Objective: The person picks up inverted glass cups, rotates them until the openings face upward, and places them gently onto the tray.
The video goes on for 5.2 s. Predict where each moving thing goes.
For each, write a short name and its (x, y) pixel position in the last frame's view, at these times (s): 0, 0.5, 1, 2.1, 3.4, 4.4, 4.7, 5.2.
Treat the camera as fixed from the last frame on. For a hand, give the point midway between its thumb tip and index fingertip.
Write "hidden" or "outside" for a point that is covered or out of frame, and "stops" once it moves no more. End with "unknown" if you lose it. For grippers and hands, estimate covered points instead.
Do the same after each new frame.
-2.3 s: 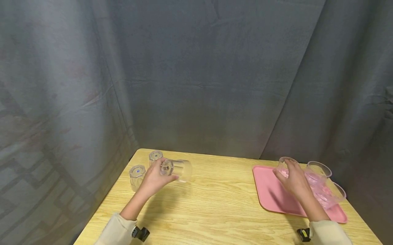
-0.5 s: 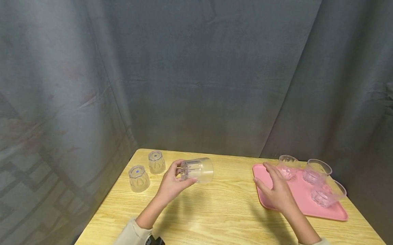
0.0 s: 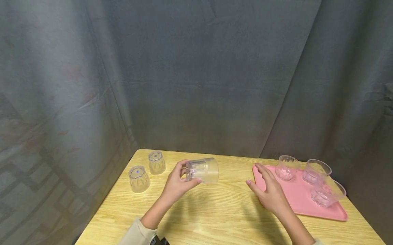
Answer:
clear faceted glass cup: (202, 171) (209, 172) (214, 172) (221, 175) (231, 176) (242, 175) (247, 175) (258, 174)
left hand: (198, 172) (204, 174) (209, 174) (216, 176) (227, 178) (239, 177) (241, 177) (247, 179)
right hand: (255, 174) (250, 176) (242, 178) (237, 178) (244, 177) (256, 175) (260, 174) (271, 174)

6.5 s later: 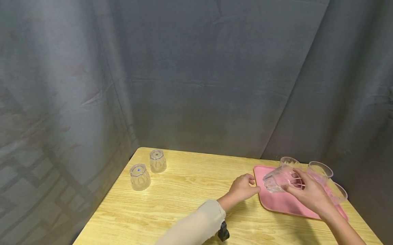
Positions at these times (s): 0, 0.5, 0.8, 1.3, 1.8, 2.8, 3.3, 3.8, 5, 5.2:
clear faceted glass cup: (279, 180) (283, 182) (287, 184) (288, 185) (291, 187) (295, 191) (296, 192) stops
left hand: (262, 186) (265, 190) (264, 192) (263, 196) stops
right hand: (292, 179) (296, 180) (298, 181) (298, 184) (300, 186) (304, 188) (305, 189) stops

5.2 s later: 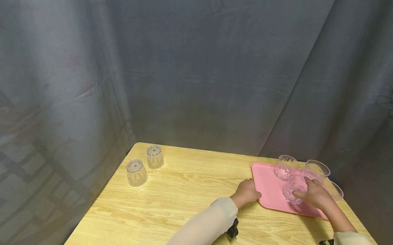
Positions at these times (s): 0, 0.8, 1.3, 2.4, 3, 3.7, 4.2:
left hand: (261, 196) (253, 188) (246, 186) (215, 178) (204, 175) (190, 172) (178, 168)

